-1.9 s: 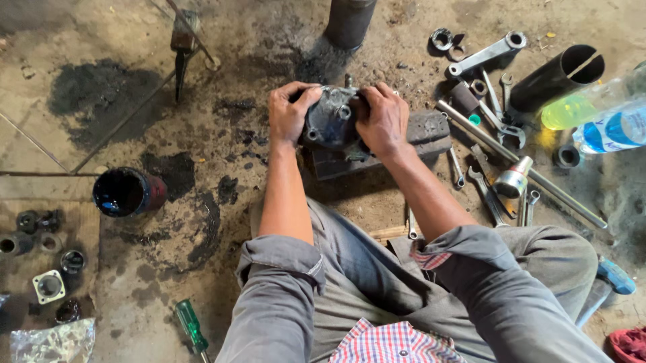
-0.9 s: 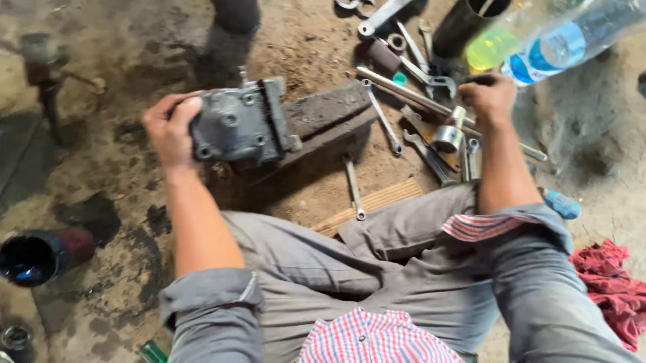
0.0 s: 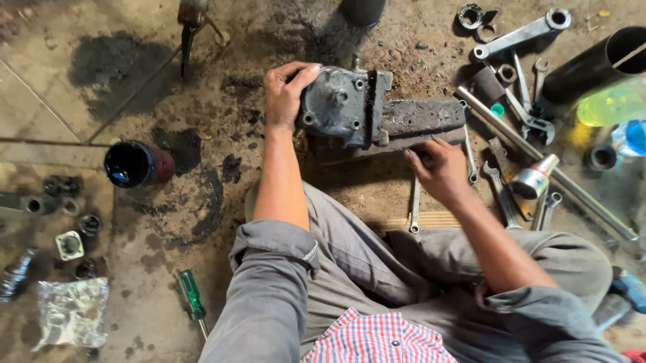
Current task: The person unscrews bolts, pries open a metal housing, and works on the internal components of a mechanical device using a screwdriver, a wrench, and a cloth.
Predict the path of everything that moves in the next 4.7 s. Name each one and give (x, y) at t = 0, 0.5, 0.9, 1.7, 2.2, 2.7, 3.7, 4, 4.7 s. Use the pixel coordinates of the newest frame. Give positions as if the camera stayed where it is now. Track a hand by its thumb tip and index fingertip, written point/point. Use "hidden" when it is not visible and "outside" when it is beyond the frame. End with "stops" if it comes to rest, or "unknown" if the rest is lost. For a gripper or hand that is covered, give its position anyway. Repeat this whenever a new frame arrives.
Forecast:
grey metal gearbox housing: (343, 106) (339, 99) (335, 104) (311, 121) (357, 125) (387, 103) (379, 106) (364, 102) (360, 96)
small dark metal nut: (428, 159) (354, 101) (343, 96) hidden hidden hidden (562, 167) (627, 194) hidden
left hand: (315, 68)/(320, 67) (315, 66)/(319, 64) (315, 69)/(318, 66) (323, 82)/(325, 73) (369, 77)/(366, 67) (396, 66)/(388, 60) (429, 96)/(433, 78) (424, 100)/(425, 77) (454, 97)/(441, 84)
right hand: (407, 156)/(415, 152) (334, 97)/(350, 88) (351, 111)/(355, 78) (373, 132)/(378, 125) (414, 129)/(417, 125) (430, 113)/(431, 122) (545, 162)/(551, 160) (613, 182)/(608, 182) outside

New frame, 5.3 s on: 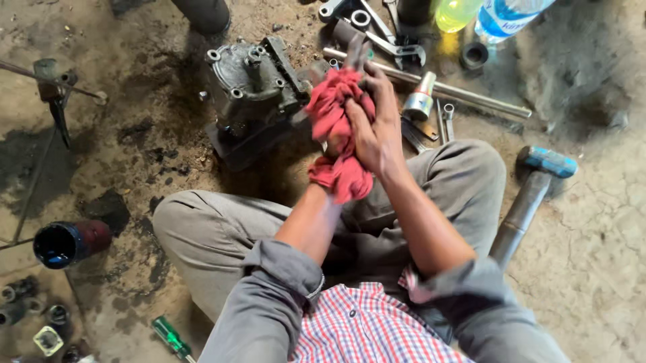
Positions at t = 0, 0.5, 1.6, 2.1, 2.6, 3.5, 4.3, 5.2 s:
grey metal gearbox housing: (252, 83) (252, 83) (252, 83) (252, 83) (267, 78) (288, 85) (292, 83) (293, 81)
red cloth rag: (339, 131) (343, 126) (356, 148) (389, 114) (375, 107) stops
green-handled screwdriver: hidden hidden hidden hidden (339, 15) outside outside outside
left hand: (344, 89)/(361, 75) (303, 64)/(343, 42) (364, 108)/(356, 113) (399, 121)/(386, 85) (248, 91)/(194, 24) (258, 96)/(200, 28) (257, 99)/(207, 34) (261, 100)/(204, 33)
right hand: (352, 107)/(362, 85) (332, 107)/(338, 89) (453, 104)/(466, 93) (473, 115)/(479, 110) (369, 12)/outside (336, 7)/outside outside (326, 6)/outside

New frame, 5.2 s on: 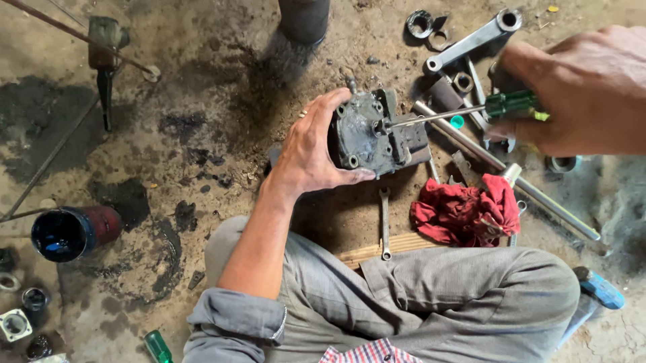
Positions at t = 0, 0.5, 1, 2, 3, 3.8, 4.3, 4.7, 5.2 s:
grey metal gearbox housing: (368, 131) (375, 130) (378, 129) (379, 128) (382, 127) (384, 128) (384, 128) (384, 122) (384, 120)
green-handled screwdriver: (479, 107) (485, 105) (489, 108) (487, 99) (484, 96) (496, 112) (495, 106) (500, 99) (490, 85)
left hand: (373, 176)/(347, 90) (373, 175)/(353, 90) (373, 175)/(353, 90) (375, 174)/(355, 91) (381, 175)/(361, 93) (382, 172)/(363, 91) (376, 175)/(359, 88) (352, 145)/(359, 89) (376, 166)/(362, 94)
right hand: (502, 129)/(515, 91) (494, 120)/(528, 84) (494, 118)/(507, 82) (503, 122)/(537, 92) (514, 111)/(502, 80) (512, 125)/(547, 102) (498, 124)/(518, 84) (500, 122)/(526, 77) (509, 108)/(512, 70)

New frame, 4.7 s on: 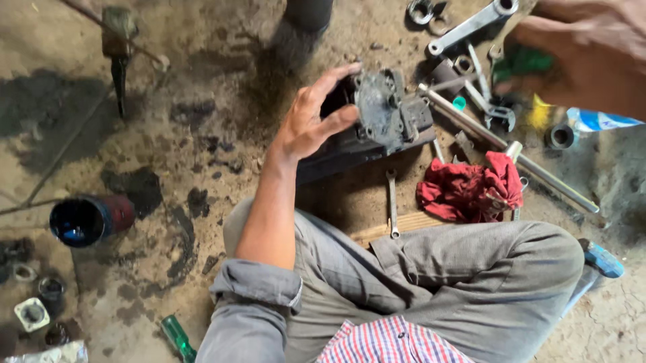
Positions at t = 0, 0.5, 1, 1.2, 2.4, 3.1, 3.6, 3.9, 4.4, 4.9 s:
grey metal gearbox housing: (378, 109) (380, 106) (380, 106) (379, 107) (378, 111) (390, 117) (386, 129) (390, 132) (391, 129) (394, 128)
green-handled screwdriver: (491, 73) (482, 58) (487, 69) (482, 57) (481, 80) (476, 74) (480, 97) (477, 76) (480, 79) (483, 78)
left hand: (354, 120)/(358, 69) (375, 145)/(361, 73) (374, 143)/(361, 72) (375, 143)/(360, 74) (375, 140)/(359, 72) (396, 113)/(394, 82) (396, 116)/(394, 101) (399, 117)/(396, 103) (396, 112)/(387, 103) (392, 116)/(402, 95)
right hand: (492, 94)/(514, 52) (500, 80)/(502, 44) (497, 81)/(527, 63) (498, 81)/(502, 40) (503, 85)/(545, 58) (493, 90)/(525, 62) (492, 113)/(536, 105) (517, 73)/(525, 47) (500, 91)/(520, 60) (497, 97)/(527, 65)

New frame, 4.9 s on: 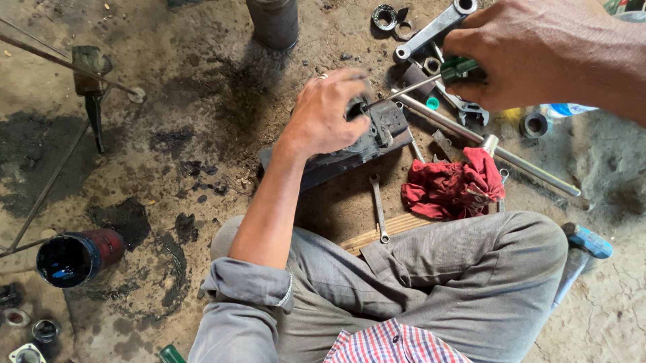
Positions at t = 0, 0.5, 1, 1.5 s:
green-handled screwdriver: (439, 76) (440, 76) (440, 71) (525, 49)
left hand: (362, 121)/(368, 100) (373, 122)/(363, 108) (384, 121)/(374, 95) (391, 116)/(378, 88)
right hand: (455, 92)/(478, 59) (449, 85)/(480, 61) (465, 87)/(459, 55) (517, 54)/(539, 26)

